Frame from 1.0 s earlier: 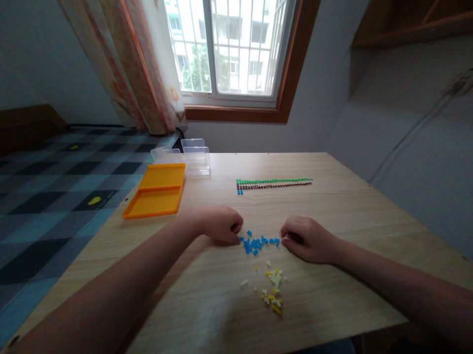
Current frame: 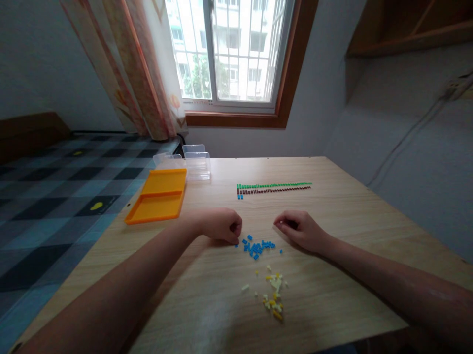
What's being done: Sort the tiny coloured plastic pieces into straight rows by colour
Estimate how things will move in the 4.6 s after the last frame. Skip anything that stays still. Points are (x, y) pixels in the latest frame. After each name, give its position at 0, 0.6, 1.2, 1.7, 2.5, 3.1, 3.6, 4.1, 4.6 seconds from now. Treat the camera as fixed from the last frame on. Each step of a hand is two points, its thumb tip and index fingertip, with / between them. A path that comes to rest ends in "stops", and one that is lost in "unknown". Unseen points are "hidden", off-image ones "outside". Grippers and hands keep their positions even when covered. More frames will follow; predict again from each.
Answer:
tiny blue plastic brick: (236, 245) (239, 228) (238, 228) (242, 223) (250, 213) (246, 199) stops
left hand: (234, 243)/(232, 240) (236, 221)/(235, 226) (235, 213)/(235, 217) (236, 214)/(235, 218) (236, 215)/(235, 219) (236, 215)/(235, 219) (237, 214)/(235, 219) (237, 215)/(236, 219) (238, 221)/(232, 222)
right hand: (278, 226)/(275, 228) (263, 208)/(261, 211) (244, 232)/(240, 230) (244, 226)/(246, 224) (252, 213)/(252, 213) (251, 202)/(247, 203) (250, 199)/(244, 199) (250, 199)/(245, 200) (255, 241)/(248, 243)

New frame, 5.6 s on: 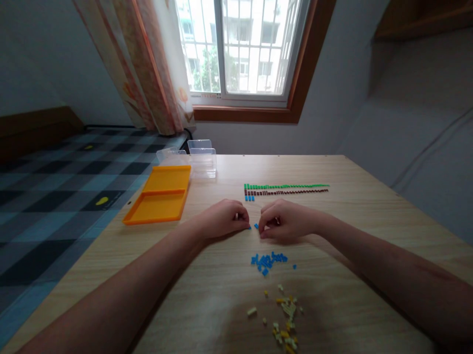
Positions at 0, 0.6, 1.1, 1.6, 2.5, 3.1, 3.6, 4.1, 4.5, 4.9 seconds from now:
tiny blue plastic brick: (265, 271) (265, 271) (265, 271) (265, 271) (269, 276) (300, 254) (273, 220) (264, 207) (263, 204) (259, 202)
tiny blue plastic brick: hidden (265, 257) (268, 223) stops
left hand: (245, 226)/(246, 228) (248, 222)/(250, 225) (249, 222)/(251, 224) (251, 223)/(252, 225) (252, 218)/(250, 221) (252, 215)/(249, 221) (250, 215)/(245, 222) stops
right hand: (262, 239)/(261, 238) (268, 258)/(269, 252) (271, 223)/(268, 223) (274, 222)/(267, 226) (287, 268)/(272, 282) (307, 249)/(314, 252) (279, 220)/(278, 222) (268, 208)/(267, 209) (265, 206)/(264, 207) (262, 204)/(260, 205)

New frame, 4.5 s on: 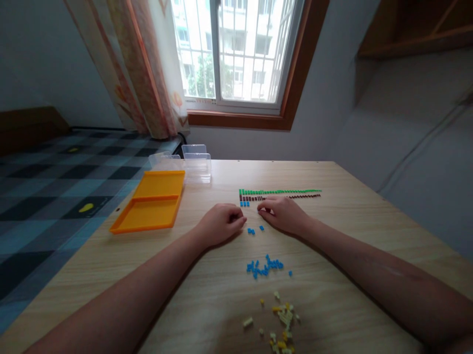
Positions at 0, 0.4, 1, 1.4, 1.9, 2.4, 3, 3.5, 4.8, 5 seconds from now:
tiny blue plastic brick: (262, 228) (262, 228) (262, 228) (262, 228) (260, 223) (255, 205) stops
tiny blue plastic brick: (253, 232) (253, 232) (253, 232) (253, 232) (253, 232) (253, 232) (253, 232) (253, 232) (260, 206) (258, 205)
right hand: (261, 212)/(259, 213) (258, 210)/(255, 211) (256, 208)/(252, 208) (258, 206)/(252, 205) (264, 225)/(259, 227) (261, 206)/(255, 206) (259, 206)/(255, 208) (260, 206)/(254, 207) (264, 206)/(261, 209) (262, 206)/(259, 208)

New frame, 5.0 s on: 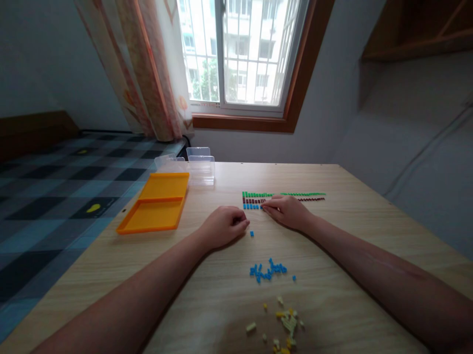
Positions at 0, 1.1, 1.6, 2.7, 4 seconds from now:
tiny blue plastic brick: (252, 234) (252, 234) (252, 234) (264, 207) (264, 207)
left hand: (247, 223)/(241, 231) (247, 224)/(242, 231) (247, 223)/(242, 231) (247, 224)/(242, 231) (251, 264)/(239, 250)
right hand: (265, 208)/(262, 210) (265, 209)/(261, 209) (262, 234)/(255, 235) (267, 208)/(263, 209) (264, 260)/(268, 255)

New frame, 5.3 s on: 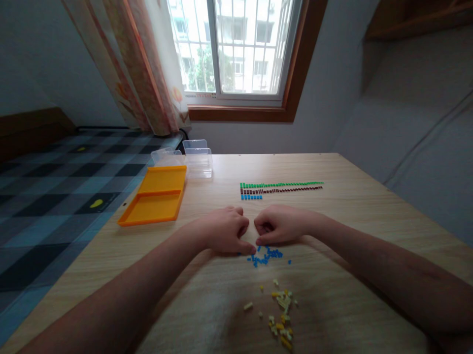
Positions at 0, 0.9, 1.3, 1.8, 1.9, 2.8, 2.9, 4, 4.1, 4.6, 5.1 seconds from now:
thin blue plastic piece: (259, 248) (260, 240) (261, 238) (262, 215) (262, 215) (263, 215) (263, 215) (263, 230) stops
thin blue plastic piece: hidden hidden hidden (253, 254) (253, 253) (253, 236) stops
tiny blue plastic brick: hidden (239, 251) (239, 251) (239, 251) (239, 251) (239, 251) (239, 251) (248, 227) hidden hidden hidden
left hand: (255, 253)/(237, 241) (248, 241)/(249, 241) (251, 257)/(259, 262) (247, 250)/(254, 255) (247, 249)/(253, 253) (247, 240)/(245, 236) (244, 243)/(242, 237) (245, 225)/(248, 228) stops
right hand: (259, 245)/(269, 239) (265, 243)/(260, 238) (264, 239)/(260, 241) (266, 216)/(262, 217) (266, 215)/(263, 217) (268, 215)/(262, 213) (269, 215)/(263, 213) (269, 228)/(261, 231) (269, 227)/(261, 229) (273, 249)/(275, 243) (271, 238)/(279, 236)

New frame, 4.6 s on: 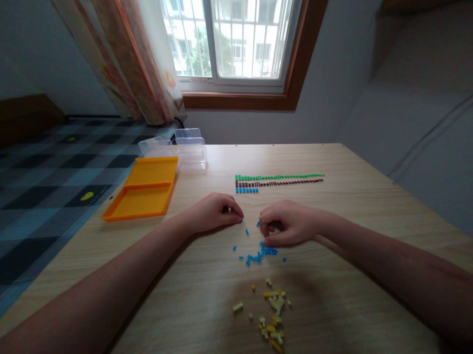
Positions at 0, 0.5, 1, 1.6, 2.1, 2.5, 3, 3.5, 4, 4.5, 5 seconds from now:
tiny blue plastic brick: hidden hidden hidden (271, 247) (271, 227) (270, 226) (274, 215) (274, 215) (260, 190) stops
left hand: (239, 219)/(242, 221) (238, 219)/(241, 221) (245, 214)/(243, 216) (245, 215)/(245, 217) (245, 214)/(246, 214) (245, 213)/(247, 209) (243, 212)/(247, 204) (243, 212)/(247, 206) (243, 212)/(247, 207) (243, 213)/(247, 207) (243, 214)/(245, 214)
right hand: (267, 246)/(270, 239) (265, 235)/(274, 232) (262, 211)/(252, 213) (272, 244)/(276, 236) (271, 223)/(268, 222) (273, 228)/(269, 229) (278, 216)/(272, 214) (277, 215)/(273, 217) (263, 193)/(259, 192) (263, 193)/(258, 192) (266, 209)/(263, 211)

